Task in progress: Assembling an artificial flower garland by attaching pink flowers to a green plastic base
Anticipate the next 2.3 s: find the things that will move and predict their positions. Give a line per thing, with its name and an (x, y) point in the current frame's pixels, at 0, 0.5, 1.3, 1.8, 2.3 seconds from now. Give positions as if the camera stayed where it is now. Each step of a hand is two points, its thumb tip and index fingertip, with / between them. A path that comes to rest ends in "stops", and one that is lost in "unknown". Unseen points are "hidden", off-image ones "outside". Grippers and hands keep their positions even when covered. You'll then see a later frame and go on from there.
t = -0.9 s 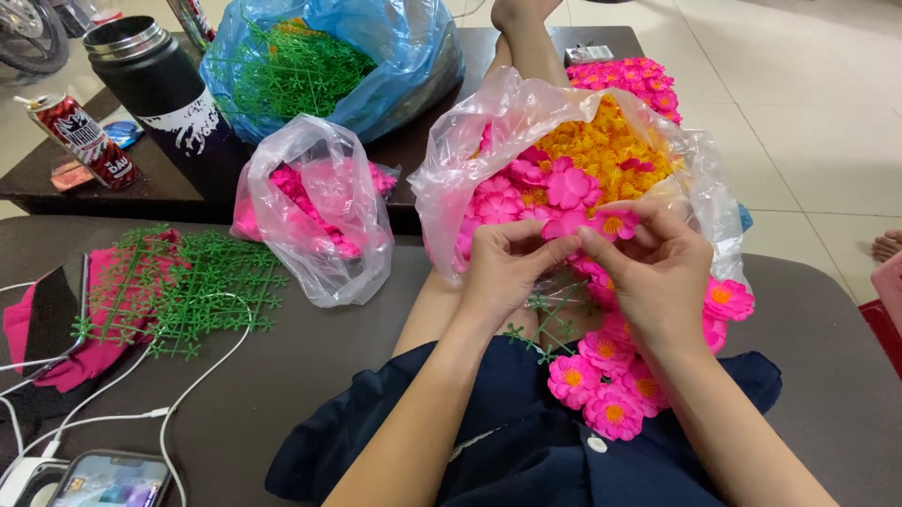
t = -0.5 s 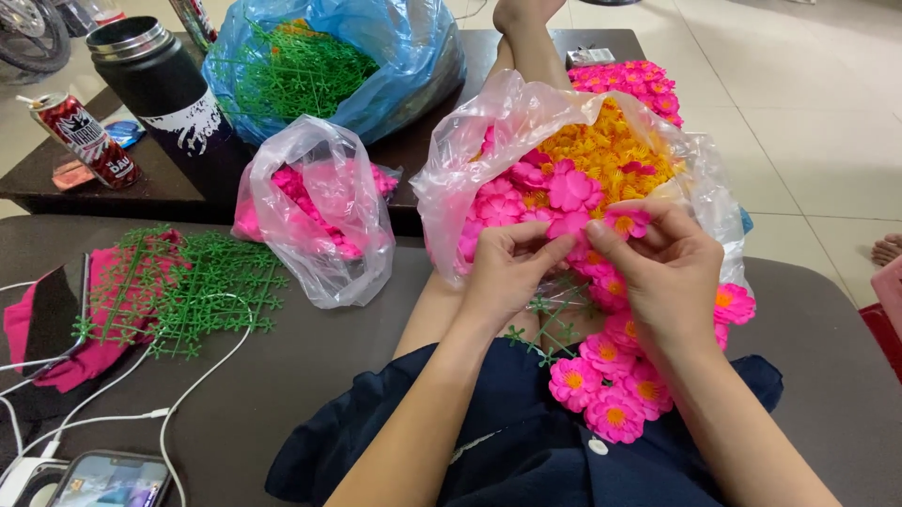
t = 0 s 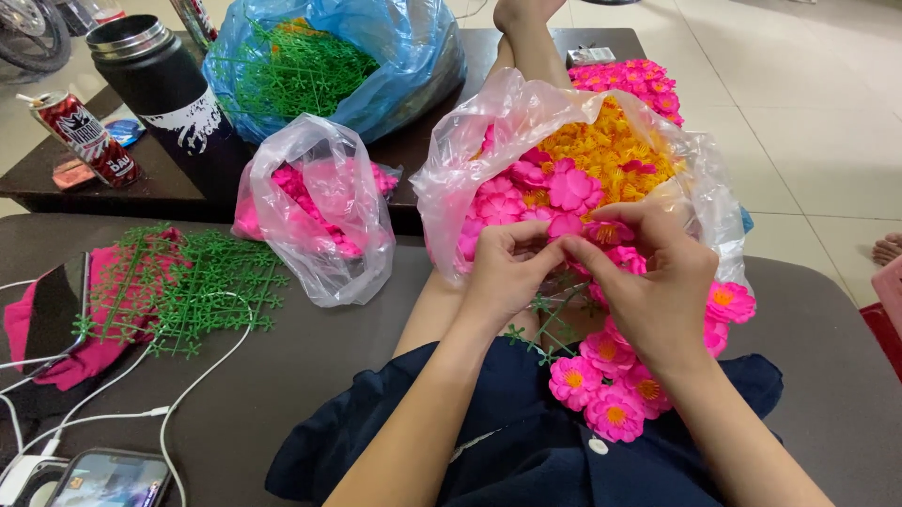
pink flower with yellow center: (607, 232) (604, 236) (614, 230) (607, 228) (582, 240)
left hand: (573, 244)/(569, 235) (570, 245)/(567, 240) (577, 240)/(570, 238) (560, 230)/(555, 226) (553, 224)/(546, 215)
right hand: (567, 242)/(597, 214) (566, 242)/(591, 218) (603, 228)/(605, 213) (583, 230)/(592, 208) (570, 248)/(584, 211)

